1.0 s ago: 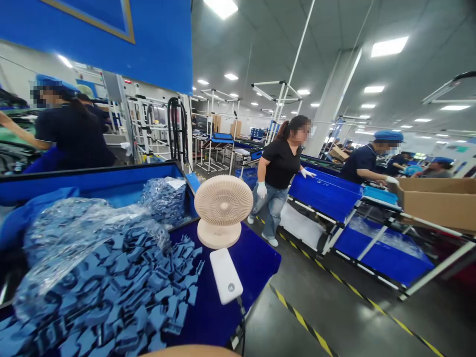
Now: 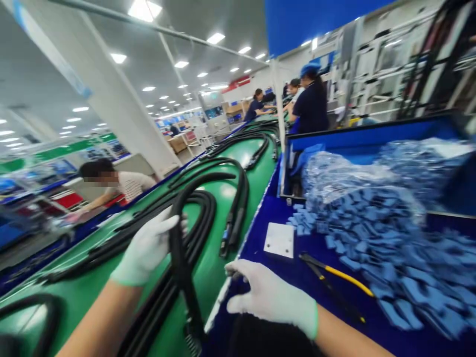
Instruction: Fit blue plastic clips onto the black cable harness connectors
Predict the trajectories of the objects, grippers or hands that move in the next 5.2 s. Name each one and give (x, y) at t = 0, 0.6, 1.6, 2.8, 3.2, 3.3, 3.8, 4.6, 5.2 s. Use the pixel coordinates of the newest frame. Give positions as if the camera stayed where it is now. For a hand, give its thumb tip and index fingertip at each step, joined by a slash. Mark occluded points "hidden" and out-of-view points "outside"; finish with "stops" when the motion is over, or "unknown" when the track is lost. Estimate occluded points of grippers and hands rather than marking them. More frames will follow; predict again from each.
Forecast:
black cable harness: (177, 243) (216, 229) (277, 287) (293, 300) (292, 272) (287, 269) (295, 274) (300, 273) (240, 252)
yellow-handled pliers: (331, 278) (331, 278) (285, 268) (291, 279) (312, 260) (315, 263) (329, 283) stops
left hand: (178, 216)/(181, 206) (246, 280)/(258, 280) (267, 259)/(269, 251) (287, 253)/(286, 242) (281, 237)/(278, 227) (282, 238)/(281, 226) (288, 275)/(304, 275) (295, 288)/(297, 236) (249, 246)/(250, 240)
right hand: (228, 309)/(224, 267) (266, 356)/(264, 331) (309, 301)/(284, 285) (297, 290)/(304, 295) (329, 294)/(310, 257) (323, 303)/(308, 261) (314, 300)/(310, 273) (318, 313)/(315, 283) (301, 301)/(295, 282)

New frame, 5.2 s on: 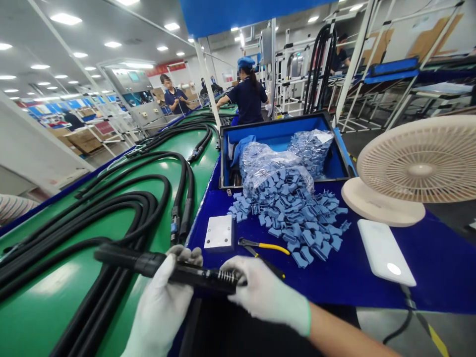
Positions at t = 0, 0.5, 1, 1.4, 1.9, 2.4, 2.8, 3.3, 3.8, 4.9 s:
black cable harness: (160, 266) (157, 190) (183, 189) (181, 188) (168, 188) (173, 222) stops
black cable harness: hidden hidden hidden hidden hidden hidden hidden (67, 341) (127, 279) (205, 304)
yellow-handled pliers: (262, 253) (262, 253) (262, 253) (262, 253) (262, 253) (262, 253) (262, 253) (262, 253) (262, 253) (213, 277)
blue plastic clip: hidden hidden (238, 220) (221, 223) (194, 229) (139, 302) stops
left hand: (175, 254)/(179, 246) (195, 201)/(189, 198) (206, 204)/(201, 200) (206, 205)/(202, 200) (182, 204)/(183, 198) unknown
right hand: (234, 286)/(228, 270) (260, 227)/(255, 226) (237, 224)/(231, 217) (209, 231)/(215, 232) (204, 240)/(211, 234) (213, 232)/(211, 233) (216, 232)/(211, 234) (212, 237)/(207, 239) (183, 334)/(169, 322) (222, 298)/(203, 298)

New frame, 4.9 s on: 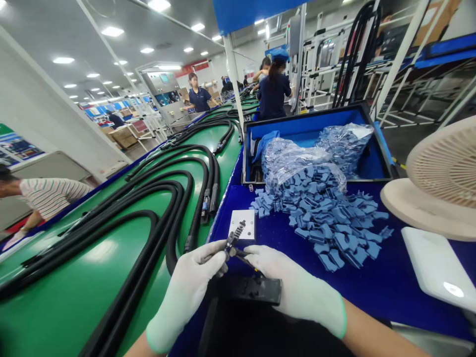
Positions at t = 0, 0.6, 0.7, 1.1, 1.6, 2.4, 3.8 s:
black cable harness: (234, 288) (240, 285) (241, 284) (237, 279) (238, 272) (237, 256) (202, 253)
yellow-handled pliers: (249, 262) (249, 254) (250, 254) (256, 255) (259, 255) (272, 230) (285, 250)
left hand: (226, 250)/(228, 242) (234, 251)/(237, 243) (234, 244)/(238, 238) (244, 233)/(247, 227) (244, 237)/(244, 226) (244, 220)/(248, 214) (226, 252)/(231, 246)
right hand: (252, 284)/(234, 282) (261, 281)/(252, 271) (264, 278)/(259, 272) (268, 266)/(262, 261) (262, 266)/(268, 265) (280, 261)/(271, 239) (252, 297)/(247, 266)

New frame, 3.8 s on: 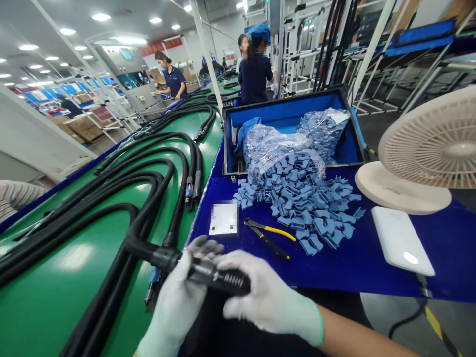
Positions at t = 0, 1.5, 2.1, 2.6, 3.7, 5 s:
black cable harness: (171, 261) (188, 174) (134, 192) (159, 221) (159, 221) hidden
black cable harness: hidden hidden hidden hidden (56, 310) (211, 283)
yellow-handled pliers: (266, 235) (266, 235) (266, 235) (266, 235) (266, 235) (257, 229)
blue plastic clip: hidden hidden (156, 242) (162, 254) stops
left hand: (201, 254)/(207, 246) (211, 191)/(209, 187) (151, 209)/(153, 203) (92, 343)/(85, 330) (75, 302)/(86, 301) (204, 263)/(206, 253)
right hand: (229, 301)/(224, 268) (216, 218)/(224, 220) (207, 223)/(212, 222) (215, 221)/(213, 224) (196, 251)/(191, 250) (272, 249)/(269, 248)

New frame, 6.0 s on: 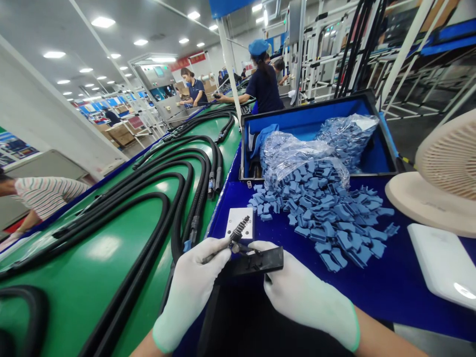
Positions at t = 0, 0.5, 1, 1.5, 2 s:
black cable harness: (231, 270) (231, 258) (242, 252) (250, 246) (252, 254)
yellow-handled pliers: (245, 249) (249, 242) (258, 236) (266, 230) (275, 225)
left hand: (232, 250)/(233, 242) (239, 228)/(242, 221) (246, 225)/(249, 217) (253, 249)/(259, 236) (254, 254)/(265, 247)
right hand: (268, 273)/(245, 256) (257, 263)/(249, 264) (267, 261)/(258, 262) (268, 259)/(266, 239) (264, 278)/(258, 246)

